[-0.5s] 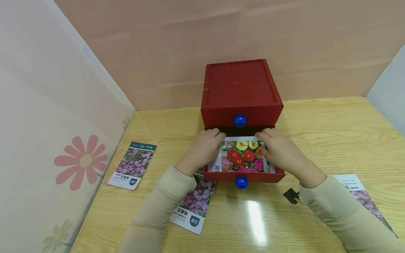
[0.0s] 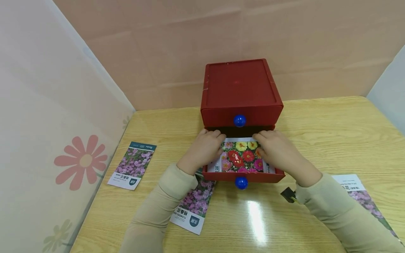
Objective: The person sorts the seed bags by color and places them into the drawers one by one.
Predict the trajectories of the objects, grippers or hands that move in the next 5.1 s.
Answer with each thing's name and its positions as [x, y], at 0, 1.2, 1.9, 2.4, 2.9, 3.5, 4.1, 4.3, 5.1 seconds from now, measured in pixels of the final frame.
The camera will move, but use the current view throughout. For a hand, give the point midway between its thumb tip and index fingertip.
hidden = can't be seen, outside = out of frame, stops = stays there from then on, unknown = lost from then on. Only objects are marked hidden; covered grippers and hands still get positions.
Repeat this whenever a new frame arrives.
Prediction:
left hand: [227, 145] [228, 148] [230, 144] [226, 148] [214, 152] [205, 159] [199, 169] [198, 170] [187, 180]
right hand: [259, 144] [254, 151] [258, 149] [261, 160] [257, 173] [259, 182] [262, 191] [258, 193] [248, 188]

